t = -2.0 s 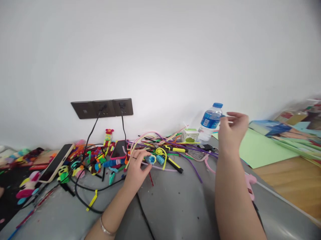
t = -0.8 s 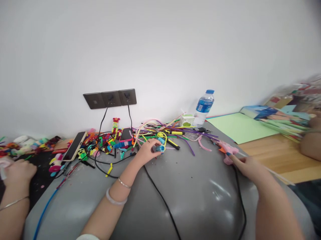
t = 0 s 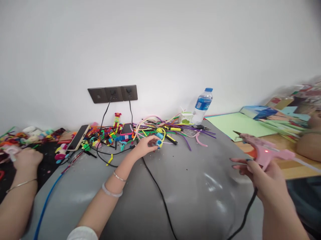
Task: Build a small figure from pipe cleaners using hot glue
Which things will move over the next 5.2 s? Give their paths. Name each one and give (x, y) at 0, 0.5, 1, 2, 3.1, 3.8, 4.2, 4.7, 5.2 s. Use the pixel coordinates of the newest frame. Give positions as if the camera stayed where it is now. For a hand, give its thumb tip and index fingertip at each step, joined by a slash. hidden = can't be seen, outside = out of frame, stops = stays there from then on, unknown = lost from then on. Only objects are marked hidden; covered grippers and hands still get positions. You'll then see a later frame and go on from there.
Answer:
pink hot glue gun: (264, 151) (176, 126) (174, 135) stops
blue and yellow pipe cleaner figure body: (158, 143) (152, 140) (154, 142) stops
right hand: (241, 157)/(245, 156) (180, 131)/(177, 141) (178, 139)/(177, 149) (177, 140)/(177, 150) (176, 142)/(183, 151) (176, 141)/(183, 149) (177, 140)/(179, 148) (177, 141)/(183, 150) (177, 142)/(183, 150)

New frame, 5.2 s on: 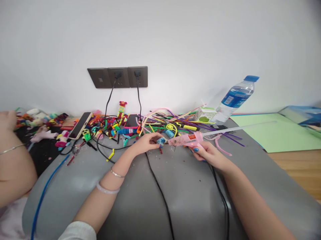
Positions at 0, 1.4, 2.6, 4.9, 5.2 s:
pink hot glue gun: (190, 140) (192, 139) (193, 137) hidden (271, 162)

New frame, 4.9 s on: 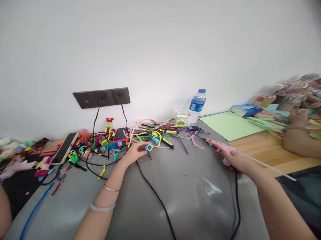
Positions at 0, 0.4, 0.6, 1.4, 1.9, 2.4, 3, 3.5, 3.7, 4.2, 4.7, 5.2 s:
pink hot glue gun: hidden (231, 149) (235, 149) (215, 151) stops
blue and yellow pipe cleaner figure body: (149, 147) (149, 147) (149, 147) (148, 147) (147, 143) (142, 137) (138, 133) (139, 135) (139, 135) (137, 135) stops
coiled yellow pipe cleaner: (156, 135) (156, 135) (156, 135) (156, 135) (155, 134) (155, 132) (149, 133) (148, 134) (149, 133) (149, 132) (146, 133) (146, 133)
left hand: (148, 152)/(152, 145) (149, 152)/(152, 145) (149, 152)/(152, 145) (149, 152)/(151, 145) (149, 148)/(150, 141) (146, 141)/(146, 137) (149, 133)/(144, 134) (149, 134)/(145, 136) (150, 135)/(144, 136) (148, 134)/(143, 136) (146, 131)/(139, 136) (147, 131)/(140, 136)

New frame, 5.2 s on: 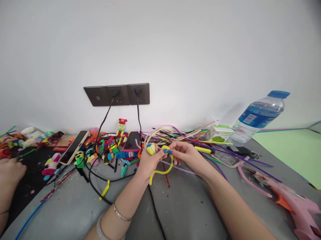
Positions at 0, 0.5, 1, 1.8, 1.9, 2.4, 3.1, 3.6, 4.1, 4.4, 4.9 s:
coiled yellow pipe cleaner: (167, 150) (171, 157) (174, 157) (170, 154) (173, 158) (169, 154) (173, 160) (167, 151) (170, 154) (169, 155) (167, 150)
left hand: (169, 149)/(158, 152) (173, 154)/(163, 155) (174, 155)/(163, 155) (171, 151)/(161, 153) (174, 156)/(165, 156) (171, 152)/(157, 154) (173, 157)/(162, 157) (168, 150)/(155, 152) (171, 152)/(161, 153) (170, 152)/(158, 154) (169, 150)/(156, 151)
right hand: (167, 152)/(169, 151) (171, 157)/(174, 158) (173, 156)/(175, 158) (170, 155)/(173, 157) (173, 160)/(176, 162) (171, 154)/(172, 155) (173, 160)/(176, 162) (168, 152)/(171, 152) (170, 156)/(174, 157) (169, 153)/(171, 154) (168, 151)/(170, 152)

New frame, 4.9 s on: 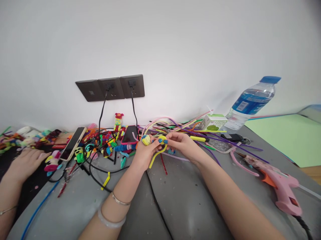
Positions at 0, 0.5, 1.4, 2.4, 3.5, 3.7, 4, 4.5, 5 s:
blue and yellow pipe cleaner figure body: (146, 140) (146, 140) (141, 141) (141, 142) (158, 141) (158, 141) (158, 141) (159, 143) (160, 144)
coiled yellow pipe cleaner: (162, 141) (163, 143) (157, 139) (157, 138) (169, 140) (167, 140) (168, 141) (165, 143) (166, 144)
left hand: (164, 140)/(152, 142) (165, 140)/(152, 145) (157, 136)/(147, 143) (157, 137)/(147, 144) (161, 146)/(163, 138) (161, 145)/(161, 141) (158, 146)/(162, 138) (158, 146)/(164, 141) (160, 151)/(165, 144)
right hand: (163, 141)/(166, 143) (164, 145)/(166, 145) (160, 141)/(162, 141) (159, 140)/(161, 141) (172, 143)/(171, 144) (172, 143)/(170, 144) (172, 143)/(170, 144) (168, 146)/(170, 148) (168, 146)/(170, 149)

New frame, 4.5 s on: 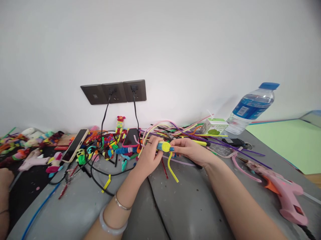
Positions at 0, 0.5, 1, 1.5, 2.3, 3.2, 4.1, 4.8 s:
blue and yellow pipe cleaner figure body: (160, 146) (161, 147) (160, 147) (159, 146) (160, 146) (161, 147) (161, 148) (180, 168)
coiled yellow pipe cleaner: (166, 147) (167, 147) (166, 148) (165, 148) (166, 148) (167, 148) (170, 152) (184, 173)
left hand: (159, 149)/(165, 145) (161, 154)/(166, 147) (164, 150)/(166, 147) (157, 148)/(162, 145) (158, 147)/(162, 146) (159, 147)/(163, 148) (166, 146)/(162, 145) (180, 172)/(185, 166)
right hand: (169, 149)/(170, 152) (168, 149)/(171, 153) (168, 151)/(170, 153) (167, 151)/(170, 154) (168, 151)/(170, 153) (168, 150)/(171, 152) (178, 135)/(176, 135) (185, 129)/(184, 127)

